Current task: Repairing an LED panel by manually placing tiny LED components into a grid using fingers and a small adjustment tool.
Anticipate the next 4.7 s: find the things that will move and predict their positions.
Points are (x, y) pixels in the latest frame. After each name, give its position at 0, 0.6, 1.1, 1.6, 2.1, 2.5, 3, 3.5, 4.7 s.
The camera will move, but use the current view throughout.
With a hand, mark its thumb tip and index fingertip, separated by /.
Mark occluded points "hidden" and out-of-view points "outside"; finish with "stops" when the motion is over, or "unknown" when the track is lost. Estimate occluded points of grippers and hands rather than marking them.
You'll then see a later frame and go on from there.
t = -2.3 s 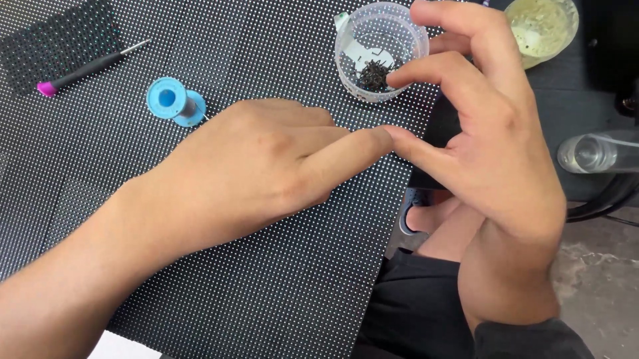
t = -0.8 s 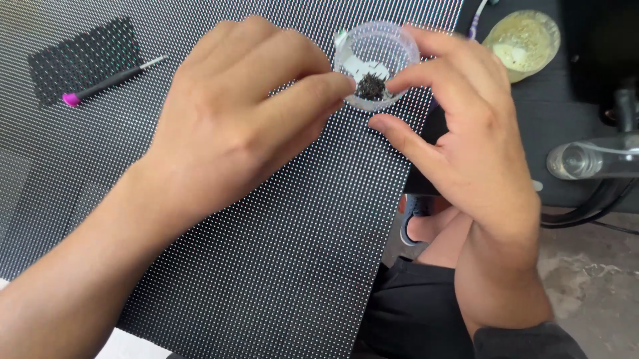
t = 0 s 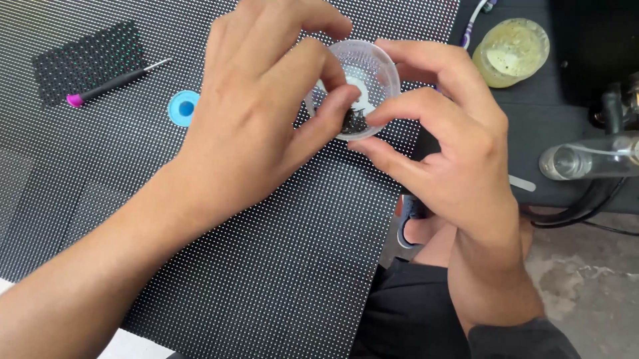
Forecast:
clear plastic cup of tiny black screws: (352, 90) (356, 93) (351, 100) (357, 97) (380, 74) (374, 80) (372, 85) stops
left hand: (355, 81)/(327, 89) (342, 82)/(356, 86) (326, 81)/(331, 62) (326, 92)/(329, 62) (368, 176)/(385, 176) (368, 162)/(388, 161) (370, 168)/(393, 169) (386, 166)/(407, 176) (380, 159)/(408, 156)
right hand: (351, 132)/(372, 120) (354, 136)/(380, 123) (352, 144)/(375, 129) (357, 142)/(380, 126) (374, 114)/(398, 102) (368, 118)/(394, 107) (368, 126)/(394, 111) stops

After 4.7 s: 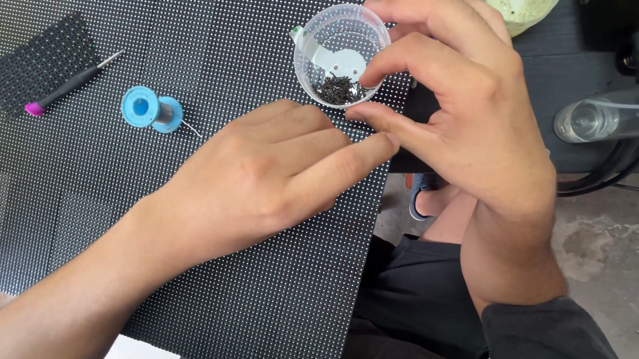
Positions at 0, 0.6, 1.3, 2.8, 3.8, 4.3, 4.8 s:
clear plastic cup of tiny black screws: (342, 56) (346, 56) (344, 57) (320, 91) (327, 78) (333, 74) (317, 94)
left hand: (353, 145)/(384, 139) (360, 161)/(385, 157) (354, 162)/(385, 157) (322, 99)/(324, 93) (284, 71)/(254, 19) (294, 73)/outside (314, 104)/(328, 68)
right hand: (342, 104)/(370, 82) (345, 104)/(375, 85) (343, 105)/(374, 86) (326, 132)/(351, 117) (333, 126)/(358, 110) (339, 128)/(364, 106) (324, 133)/(349, 123)

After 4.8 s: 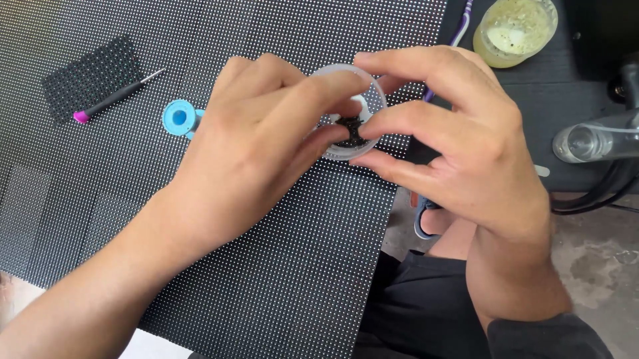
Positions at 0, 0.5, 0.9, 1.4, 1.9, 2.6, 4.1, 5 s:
clear plastic cup of tiny black screws: (343, 112) (335, 109) (343, 104) (345, 103) (347, 105) (346, 106) (342, 107) (371, 63)
left hand: (342, 120)/(357, 90) (331, 96)/(343, 75) (327, 85)/(325, 55) (328, 91)/(322, 55) (326, 90)/(325, 60) (332, 93)/(331, 70) (306, 97)/(334, 105) (351, 147)/(371, 162)
right hand: (347, 145)/(371, 138) (340, 145)/(363, 131) (348, 143)/(373, 127) (349, 142)/(375, 125) (348, 146)/(376, 126) (352, 142)/(375, 129) (342, 150)/(369, 126) (362, 102)/(400, 81)

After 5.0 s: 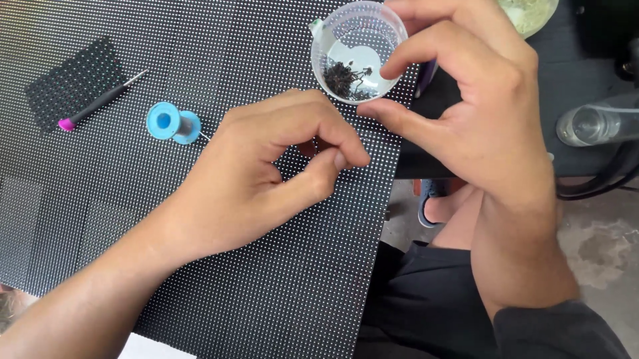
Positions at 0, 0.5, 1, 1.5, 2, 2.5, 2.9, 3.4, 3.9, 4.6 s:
clear plastic cup of tiny black screws: (358, 53) (353, 61) (350, 64) (349, 69) (350, 71) (349, 72) (346, 68) (324, 108) (321, 95) (327, 93)
left hand: (339, 146)/(362, 162) (350, 159)/(393, 149) (352, 172)/(368, 133) (354, 163)/(373, 133) (347, 161)/(378, 140) (355, 162)/(388, 125) (346, 119)/(351, 110) (345, 123)/(307, 105) (304, 76)/(321, 75) (307, 87)/(313, 58)
right hand: (351, 96)/(391, 71) (354, 99)/(386, 75) (353, 104)/(385, 82) (355, 102)/(386, 88) (351, 107)/(384, 87) (351, 114)/(383, 88) (348, 113)/(380, 84) (321, 139)/(346, 126) (325, 139)/(355, 106) (330, 141)/(361, 115)

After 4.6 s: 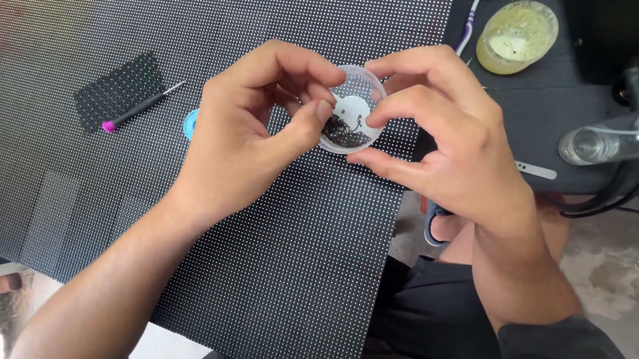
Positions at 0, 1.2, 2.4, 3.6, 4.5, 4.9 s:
clear plastic cup of tiny black screws: (344, 109) (347, 108) (342, 111) (346, 104) (360, 90) (360, 90)
left hand: (329, 103)/(336, 79) (324, 103)/(344, 105) (333, 104)/(343, 94) (300, 86)/(314, 91) (333, 122)/(343, 144) (336, 204)/(349, 205)
right hand: (346, 150)/(374, 128) (347, 148)/(375, 126) (338, 151)/(368, 125) (343, 144)/(369, 117) (374, 130)/(400, 88) (398, 223)/(359, 213)

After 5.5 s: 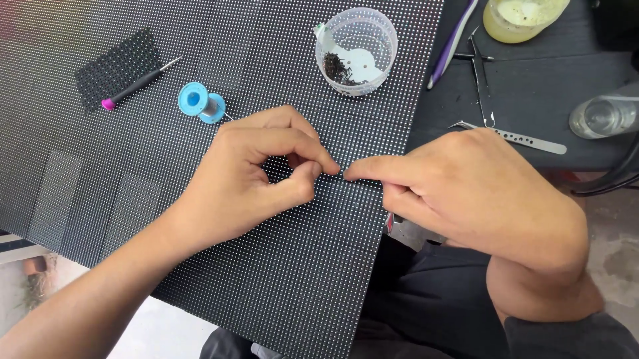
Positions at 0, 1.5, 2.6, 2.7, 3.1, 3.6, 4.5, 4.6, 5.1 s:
left hand: (317, 165)/(338, 172) (324, 169)/(339, 149) (331, 177)/(359, 155) (325, 178)/(351, 156) (307, 166)/(315, 129) (346, 172)/(324, 184) (333, 165)/(321, 173) (335, 166)/(324, 171) (338, 167)/(327, 175)

